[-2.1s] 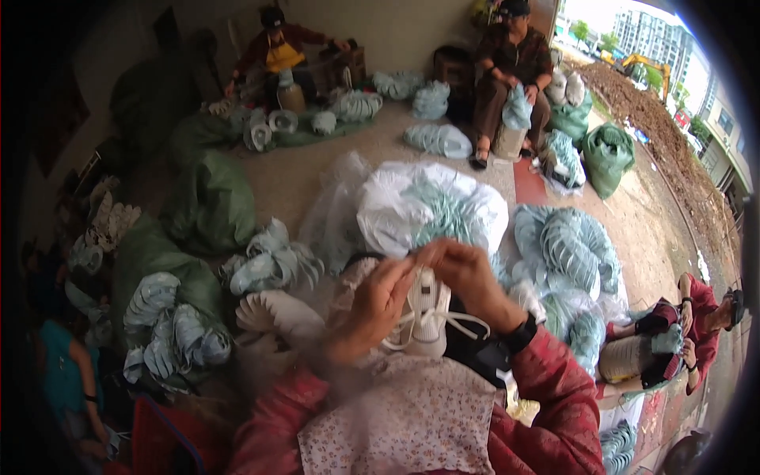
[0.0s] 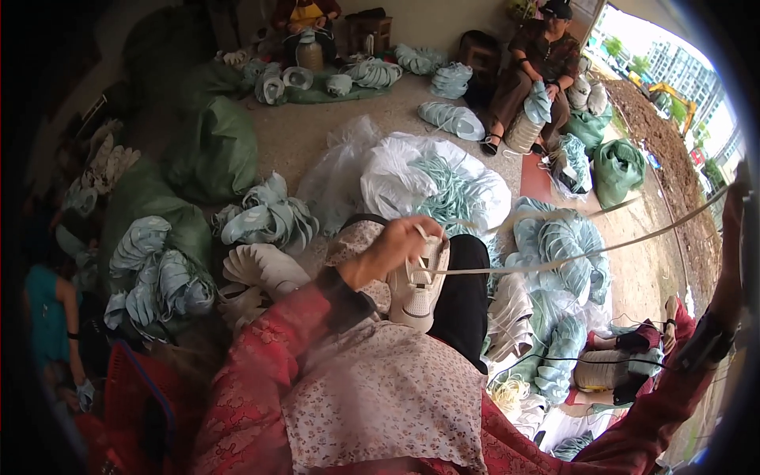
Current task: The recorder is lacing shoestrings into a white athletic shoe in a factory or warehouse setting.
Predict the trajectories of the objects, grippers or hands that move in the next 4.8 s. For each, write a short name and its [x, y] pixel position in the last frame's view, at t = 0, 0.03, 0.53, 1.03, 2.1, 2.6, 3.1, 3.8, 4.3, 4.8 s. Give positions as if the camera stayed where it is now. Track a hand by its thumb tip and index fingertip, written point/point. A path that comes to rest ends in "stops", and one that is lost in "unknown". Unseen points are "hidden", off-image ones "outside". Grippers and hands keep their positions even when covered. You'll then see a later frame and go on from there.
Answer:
white shoelace: [511, 268] [502, 267] [426, 282] [508, 286] [507, 174] [441, 229] [475, 274] [433, 280] [414, 269] [421, 275]
left hand: [426, 232]/[437, 237] [416, 219]/[428, 225] [258, 175]/[277, 168] unknown

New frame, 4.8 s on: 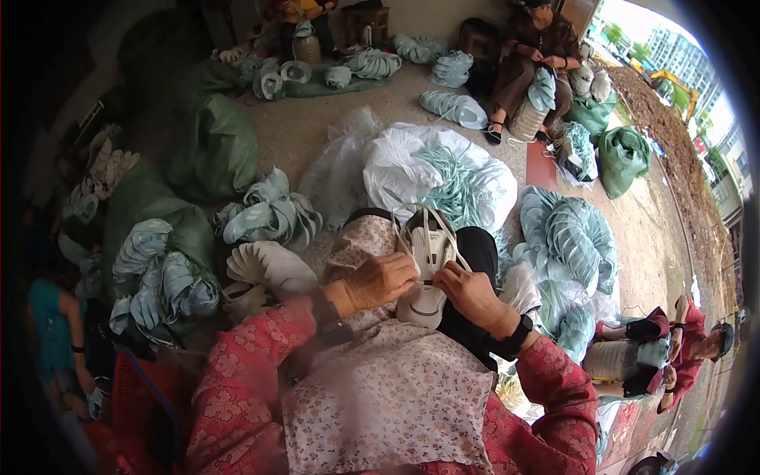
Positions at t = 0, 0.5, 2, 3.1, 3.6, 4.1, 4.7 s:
white shoelace: [427, 271] [427, 265] [424, 268] [431, 286] [433, 286] [444, 260] [480, 224]
left hand: [412, 284]/[412, 277] [414, 286]/[416, 280] [406, 286]/[406, 282] [417, 301]/[399, 299] [418, 310]/[405, 305] [431, 219]/[420, 228] [499, 41]/[510, 74]
right hand: [441, 286]/[442, 280] [448, 288]/[446, 280] [439, 284]/[437, 279] [461, 305]/[464, 302] [470, 318]/[470, 316] [541, 218]/[529, 194] [607, 29]/[597, 27]

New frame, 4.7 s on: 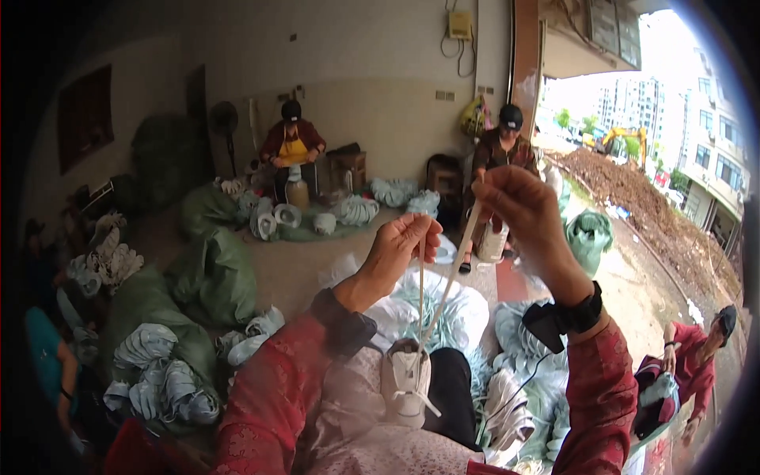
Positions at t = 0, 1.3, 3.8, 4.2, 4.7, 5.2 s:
white shoelace: [425, 332] [404, 329] [399, 326] [363, 330] [420, 376] [419, 393]
left hand: [427, 216]/[437, 233] [430, 220]/[436, 225] [399, 274]/[397, 310] [378, 257]/[389, 315] [239, 301]/[250, 312] [317, 356]/[313, 351]
right hand: [482, 189]/[480, 187] [445, 201]/[444, 200] [418, 406]/[398, 387] [425, 395]/[408, 389] [539, 340]/[532, 342] [573, 396]/[569, 399]

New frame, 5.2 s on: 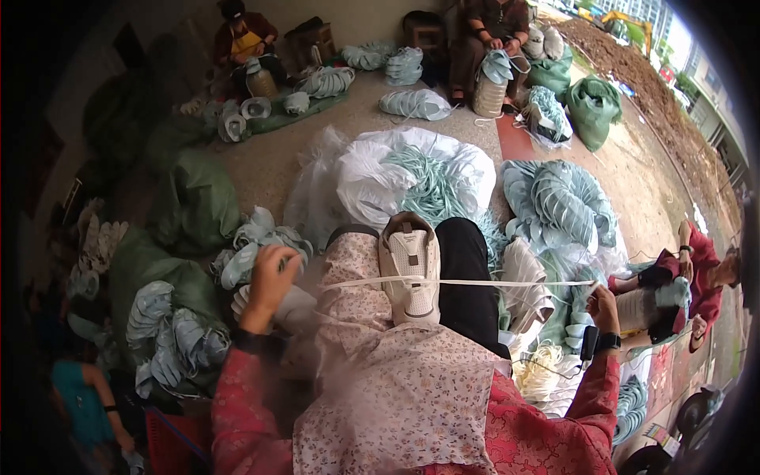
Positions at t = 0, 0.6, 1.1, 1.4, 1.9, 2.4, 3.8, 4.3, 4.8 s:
white shoelace: [427, 281] [428, 281] [409, 278] [409, 279] [421, 282] [428, 281] [427, 279] [424, 280] [354, 262]
left hand: [299, 261]/[293, 256] [389, 275]/[372, 280] [335, 276]/[330, 281] [296, 292]/[293, 299] [265, 309]/[260, 317] [276, 285]/[270, 283] [425, 275]/[428, 270] [427, 272]/[422, 269] [143, 205]/[142, 207]
right hand: [597, 283]/[593, 285] [551, 263]/[542, 271] [459, 264]/[451, 264] [501, 256]/[497, 253] [597, 284]/[595, 282] [631, 269]/[630, 276] [442, 280]/[438, 260] [438, 276]/[441, 263] [426, 271]/[428, 264]

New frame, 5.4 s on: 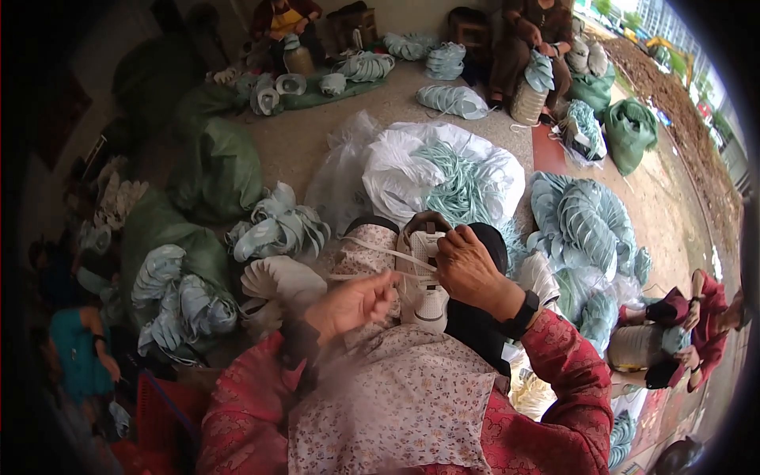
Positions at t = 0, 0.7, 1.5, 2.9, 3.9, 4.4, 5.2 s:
white shoelace: [401, 261] [414, 274] [399, 281] [413, 280] [420, 272] [417, 284] [450, 277]
left hand: [386, 276]/[402, 284] [349, 249]/[363, 249] [169, 262]/[174, 255] [402, 279]/[399, 276] [415, 268]/[414, 258] [411, 284]/[403, 271] [415, 289]/[412, 282]
right hand: [440, 274]/[447, 266] [491, 237]/[483, 255] [536, 290]/[538, 284] [431, 282]/[432, 276] [430, 270]/[428, 266] [423, 277]/[419, 273] [539, 195]/[530, 200]

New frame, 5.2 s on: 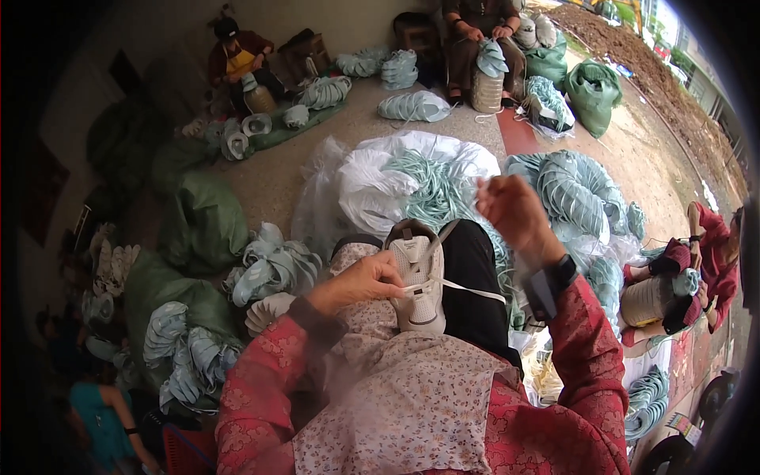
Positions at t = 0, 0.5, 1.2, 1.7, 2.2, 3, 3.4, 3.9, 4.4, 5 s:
white shoelace: [435, 279] [448, 275] [452, 271] [423, 278] [432, 276] [416, 280] stops
left hand: [404, 298]/[401, 292] [406, 297]/[412, 284] [449, 336]/[451, 331] [250, 264]/[268, 262] [384, 273]/[382, 263] [387, 278]/[376, 285] [350, 275]/[349, 285] [221, 302]/[226, 292] stops
right hand: [505, 178]/[498, 185] [652, 218]/[651, 218] [647, 201]/[641, 189] [621, 226]/[618, 222] [568, 220]/[573, 201] [442, 272]/[448, 275] [468, 269]/[470, 271] [594, 241]/[587, 245] [622, 249]/[620, 245] [624, 246]/[622, 241]

